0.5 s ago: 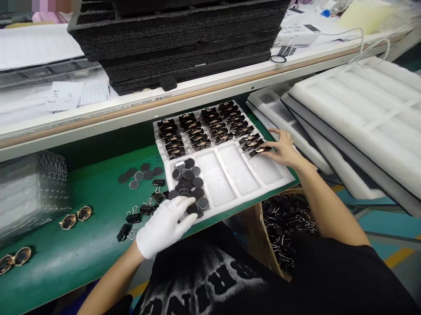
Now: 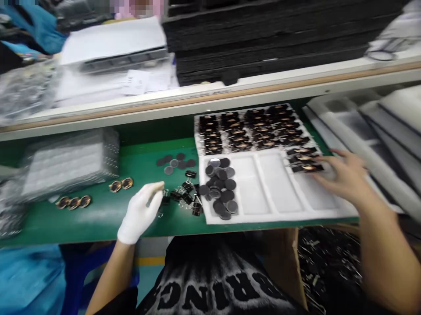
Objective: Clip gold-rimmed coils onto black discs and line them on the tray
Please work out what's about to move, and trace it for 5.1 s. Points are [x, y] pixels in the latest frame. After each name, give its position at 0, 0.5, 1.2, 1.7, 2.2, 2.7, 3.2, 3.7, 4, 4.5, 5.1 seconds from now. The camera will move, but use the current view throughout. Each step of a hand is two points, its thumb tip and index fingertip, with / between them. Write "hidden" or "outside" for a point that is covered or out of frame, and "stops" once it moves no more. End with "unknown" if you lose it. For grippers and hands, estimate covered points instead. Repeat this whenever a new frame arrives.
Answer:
gold-rimmed coil: [127, 183] [127, 185] [164, 180] [182, 195] [206, 199] [183, 209] [193, 227] [202, 188] [201, 189] [211, 189] [184, 221]
black disc: hidden [227, 196] [201, 180] [181, 195] [205, 200] [181, 210] [191, 228] [201, 189] [200, 190] [211, 189] [182, 223]
black binder clip: hidden hidden hidden hidden hidden [176, 196] [185, 213] [193, 197] [192, 198] [211, 200] [189, 231]
black binder clip: hidden hidden hidden hidden hidden hidden hidden [150, 208] [150, 208] [154, 217] [171, 212]
left hand: [158, 193]/[161, 185] [132, 189]/[122, 180] [172, 187]/[160, 173] [192, 200]/[184, 188] [159, 187]/[158, 185] [165, 192]/[167, 203] [185, 223]/[167, 223] [189, 208]/[177, 220] [190, 207]/[181, 220] [170, 213]/[160, 217] [167, 208]/[165, 223]
right hand: [310, 166]/[309, 160] [226, 201]/[223, 192] [208, 187]/[208, 183] [193, 202]/[181, 195] [203, 199]/[203, 197] [183, 210]/[182, 204] [192, 229]/[188, 225] [200, 187]/[200, 187] [198, 188]/[199, 187] [211, 184]/[210, 186] [182, 220]/[178, 222]

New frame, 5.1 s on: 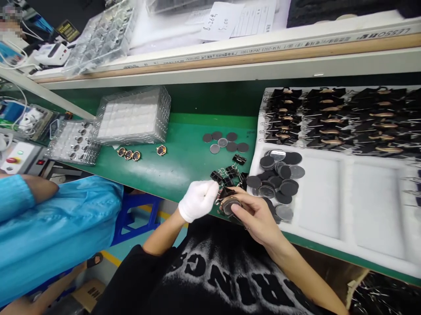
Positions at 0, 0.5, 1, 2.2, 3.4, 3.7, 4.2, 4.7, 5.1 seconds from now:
gold-rimmed coil: [230, 206] [244, 207] [246, 205] [253, 201] [391, 226] outside outside stops
gold-rimmed coil: [161, 151] [161, 151] [161, 151] [161, 151] [161, 151] [161, 151] [161, 151] [160, 150] [185, 156]
black disc: [230, 207] [244, 207] [245, 206] [252, 204] [378, 229] outside outside hidden hidden
black disc: hidden hidden hidden hidden hidden hidden hidden [282, 198] [287, 210]
black binder clip: [237, 219] hidden hidden [267, 204] outside outside outside stops
black binder clip: [222, 192] [232, 195] [236, 193] [240, 201] [351, 221] outside outside stops
left hand: [214, 186]/[207, 199] [230, 206]/[211, 204] [232, 202]/[214, 202] [232, 198]/[214, 204] [277, 212]/[274, 206] [268, 203]/[266, 202] [225, 176]/[230, 173] [168, 150]/[157, 147] [194, 162]/[184, 152]
right hand: [231, 205]/[225, 204] [241, 206]/[233, 207] [242, 204]/[237, 209] [245, 210]/[243, 212] [385, 229]/[377, 221] outside outside [280, 203]/[280, 197] [284, 210]/[288, 206]

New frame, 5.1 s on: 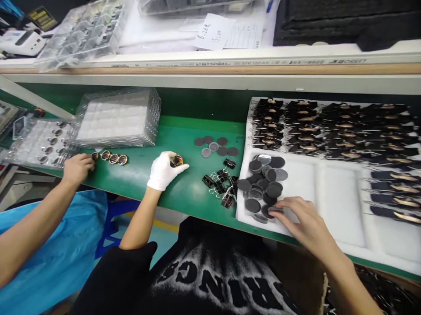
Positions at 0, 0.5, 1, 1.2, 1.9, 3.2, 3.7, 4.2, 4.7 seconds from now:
gold-rimmed coil: [176, 160] [241, 195] [260, 198] [259, 195] [249, 197] [256, 180] [251, 193] [234, 202] [249, 195]
black disc: [275, 211] [242, 196] [260, 198] [259, 195] [248, 199] [256, 181] [251, 193] [234, 204] [249, 197]
black binder clip: [230, 163] [230, 163] [230, 163] [234, 162] [241, 182] [243, 186] [253, 206] stops
black binder clip: hidden hidden hidden hidden hidden [213, 178] [209, 170] [224, 186] [233, 191]
left hand: [186, 166]/[175, 156] [248, 205]/[238, 189] [231, 168]/[225, 160] [237, 163]/[225, 160] [239, 189]/[217, 185] [228, 190]/[226, 198] [208, 167]/[202, 173] [222, 193]/[215, 188] [217, 188]/[207, 195]
right hand: [273, 211]/[276, 207] [247, 198]/[250, 190] [263, 196]/[259, 189] [262, 194]/[257, 185] [250, 197]/[249, 192] [263, 179]/[258, 174] [253, 189]/[247, 186] [235, 200]/[227, 197] [248, 196]/[241, 192]

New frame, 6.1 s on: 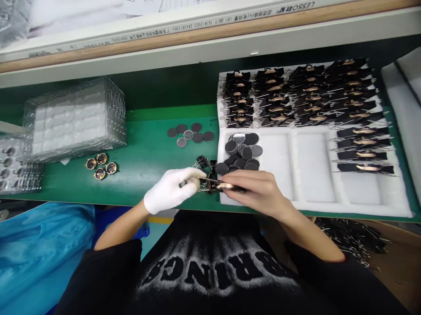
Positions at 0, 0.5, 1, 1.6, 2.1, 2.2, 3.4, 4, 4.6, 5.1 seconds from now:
gold-rimmed coil: [225, 186] [230, 181] [234, 184] [378, 179] [376, 181] hidden hidden hidden hidden hidden
gold-rimmed coil: [112, 168] [112, 168] [112, 168] [112, 168] [112, 168] [112, 168] [168, 162] [180, 153] [188, 157] [189, 153]
gold-rimmed coil: [101, 158] [101, 158] [101, 158] [101, 158] [101, 158] [101, 158] [165, 149] [164, 142] stops
gold-rimmed coil: [91, 164] [91, 164] [91, 164] [91, 164] [91, 164] [91, 164] [148, 154] [147, 153] [150, 152] [150, 152]
black disc: [225, 188] [230, 184] [233, 188] [378, 182] [375, 183] hidden hidden hidden hidden hidden
black disc: hidden hidden hidden hidden hidden hidden [258, 187] [228, 154] [239, 145] [232, 150]
black binder clip: [239, 189] [241, 181] [248, 185] [399, 180] [395, 182] hidden hidden hidden hidden hidden
black binder clip: [212, 185] [219, 182] [223, 187] [354, 178] [357, 180] hidden hidden hidden hidden hidden
left hand: [200, 181]/[204, 182] [212, 183]/[207, 191] [219, 186]/[213, 195] [231, 187]/[235, 181] [163, 160]/[168, 153] [139, 160]/[140, 152] [172, 169]/[161, 156] [183, 159]/[173, 148] [188, 166]/[185, 153] [194, 150]/[185, 160]
right hand: [224, 188]/[218, 185] [235, 194]/[234, 159] [231, 188]/[229, 184] [378, 179]/[379, 175] [359, 180]/[383, 169] [320, 181]/[333, 172] [257, 180]/[253, 185] [232, 154]/[226, 154] [245, 141]/[238, 144] [236, 155]/[230, 149]

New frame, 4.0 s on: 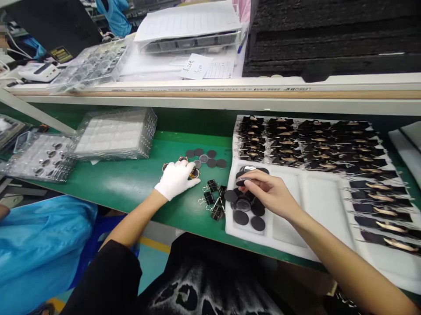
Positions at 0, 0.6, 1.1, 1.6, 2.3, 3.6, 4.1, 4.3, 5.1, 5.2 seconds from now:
gold-rimmed coil: [194, 173] [201, 179] [204, 175] [239, 183] [251, 175] [250, 179] [252, 176] [251, 178] [247, 189] [241, 193]
black disc: [241, 182] [251, 176] [244, 179] [240, 181] [253, 175] [254, 180] [254, 176] [252, 178] [250, 191] [243, 196]
black binder clip: hidden hidden hidden hidden [218, 180] [237, 175] [241, 177] [243, 179] [250, 200] [252, 200]
black binder clip: hidden hidden hidden hidden hidden hidden hidden hidden [226, 173] [234, 181]
left hand: [195, 179]/[188, 168] [199, 187]/[198, 174] [209, 173]/[198, 180] [241, 184]/[231, 189] [211, 180]/[202, 179] [232, 185]/[212, 184] [236, 186]/[216, 186] [238, 187]/[219, 189] [224, 176]/[205, 179] [230, 180]/[213, 183]
right hand: [244, 182]/[238, 181] [257, 173]/[250, 175] [247, 184]/[243, 177] [243, 193]/[239, 182] [254, 173]/[249, 173] [251, 179]/[249, 177] [254, 174]/[252, 174] [251, 175]/[248, 174] [248, 187]/[244, 187] [241, 193]/[238, 190]

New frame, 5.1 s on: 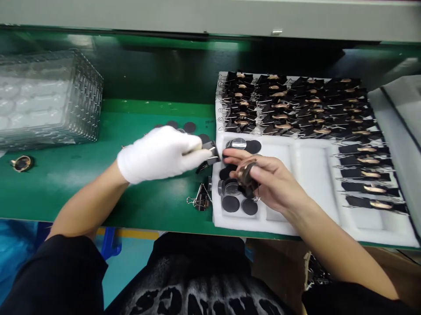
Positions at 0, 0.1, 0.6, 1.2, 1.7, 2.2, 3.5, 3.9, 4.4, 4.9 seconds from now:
gold-rimmed coil: [247, 173] [237, 181] [243, 176] [256, 180] [245, 169] [256, 205] [305, 210] outside [411, 221] [395, 215]
black disc: [248, 175] [238, 183] [244, 179] [256, 181] [245, 171] [254, 208] [301, 216] outside [409, 224] [393, 218]
black binder clip: [249, 188] [251, 187] [260, 183] [271, 178] [272, 193] [274, 209] [328, 221] outside outside [415, 220]
black binder clip: [210, 152] [223, 162] [234, 158] [243, 182] [234, 170] [242, 204] [285, 202] outside [383, 218] [370, 212]
left hand: [207, 156]/[181, 164] [217, 161]/[192, 168] [225, 174]/[199, 169] [235, 190]/[205, 192] [230, 164]/[218, 191] [235, 209]/[219, 205] [303, 209]/[272, 209] [242, 192]/[252, 172] [218, 179]/[224, 162] [200, 174]/[208, 160]
right hand: [245, 168]/[238, 169] [234, 179]/[230, 175] [237, 178]/[232, 171] [248, 192]/[246, 186] [247, 169]/[236, 161] [260, 215]/[249, 193] [306, 238]/[298, 214] outside [410, 229]/[399, 215] [398, 222]/[402, 213]

